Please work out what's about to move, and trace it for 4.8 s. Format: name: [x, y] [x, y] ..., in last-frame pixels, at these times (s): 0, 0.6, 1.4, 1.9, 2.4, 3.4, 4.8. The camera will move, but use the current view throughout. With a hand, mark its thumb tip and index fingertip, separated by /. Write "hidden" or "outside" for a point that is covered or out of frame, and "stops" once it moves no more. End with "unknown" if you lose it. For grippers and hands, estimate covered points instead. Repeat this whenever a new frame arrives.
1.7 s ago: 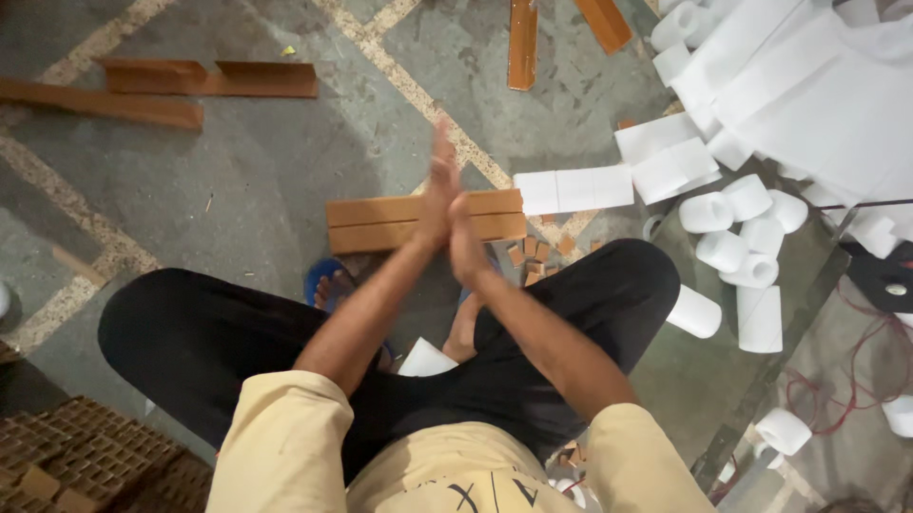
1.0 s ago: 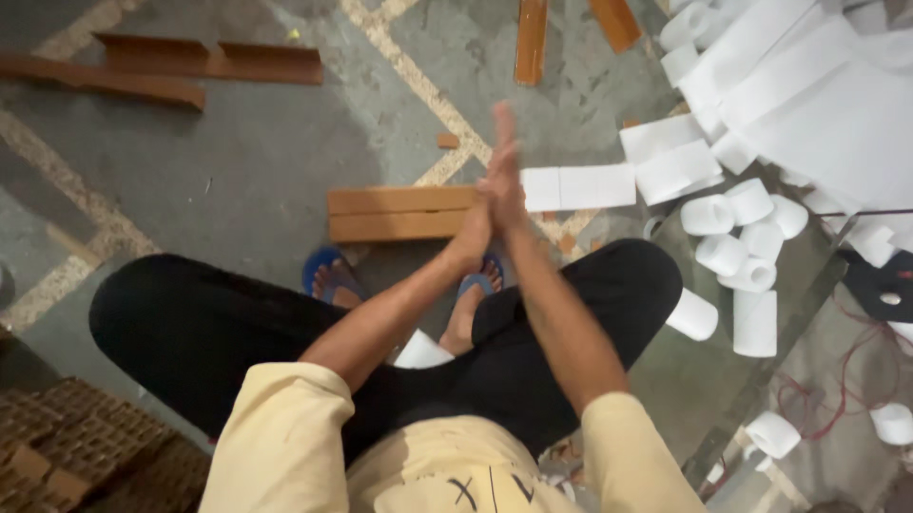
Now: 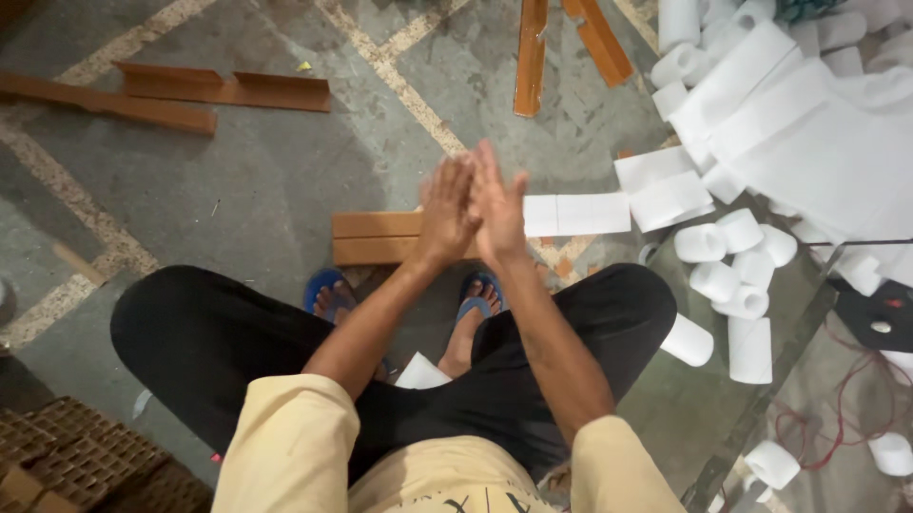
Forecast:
stack of brown cardboard edge protectors: [428, 237] [428, 237] [428, 237] [432, 209] [428, 197] [426, 205] [432, 209]
left hand: [475, 200]/[465, 158] [486, 208]/[475, 162] [458, 170]/[453, 166] [401, 261]/[405, 201] [399, 251]/[404, 197] [430, 263]/[428, 204] [406, 230]/[383, 190]
right hand: [518, 185]/[477, 153] [510, 182]/[471, 156] [454, 220]/[464, 180] [445, 262]/[439, 198] [442, 260]/[436, 194] [469, 265]/[464, 197] [470, 265]/[470, 202]

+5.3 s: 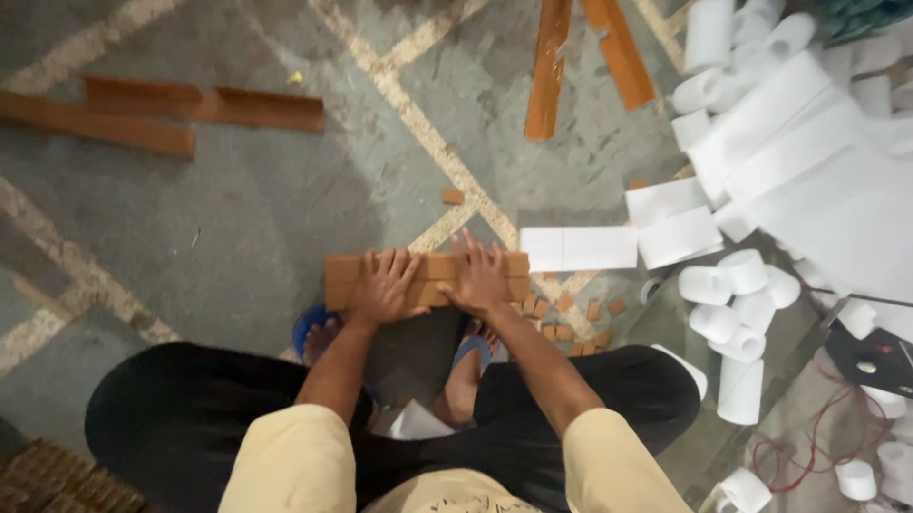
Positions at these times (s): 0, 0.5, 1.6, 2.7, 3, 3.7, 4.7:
stack of brown cardboard edge protectors: [427, 281] [429, 281] [439, 284] [431, 263] [435, 258] [428, 264] [429, 274]
left hand: [427, 313]/[415, 255] [430, 313]/[413, 252] [332, 260]/[325, 273] [440, 229]/[430, 221] [443, 229]/[434, 219] [374, 224]/[355, 206] [437, 317]/[444, 263]
right hand: [432, 290]/[451, 238] [484, 260]/[504, 227] [545, 255]/[539, 272] [449, 227]/[457, 208] [450, 228]/[455, 209] [452, 230]/[457, 209] [454, 220]/[462, 196]

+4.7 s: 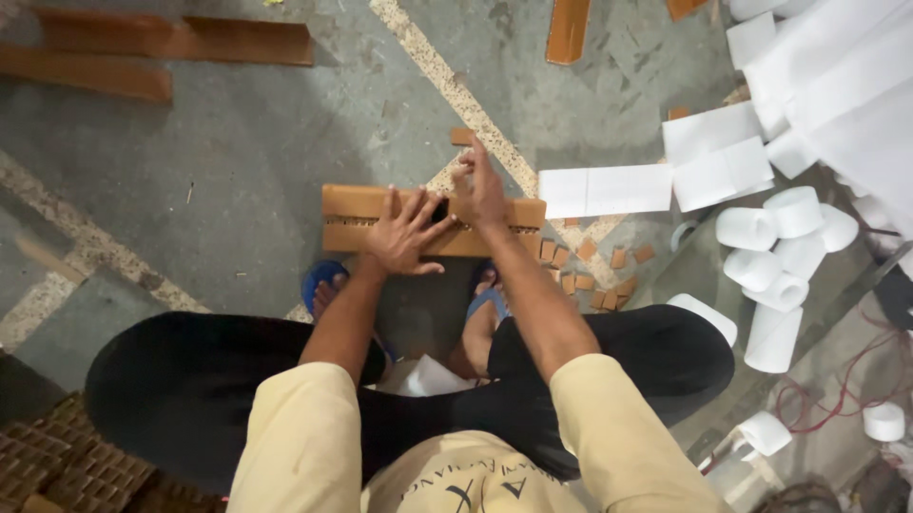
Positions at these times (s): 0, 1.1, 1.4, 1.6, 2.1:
right hand: [461, 166]/[471, 137] [437, 184]/[449, 163] [445, 193]/[457, 167] [503, 189]/[519, 171] [450, 190]/[456, 175]

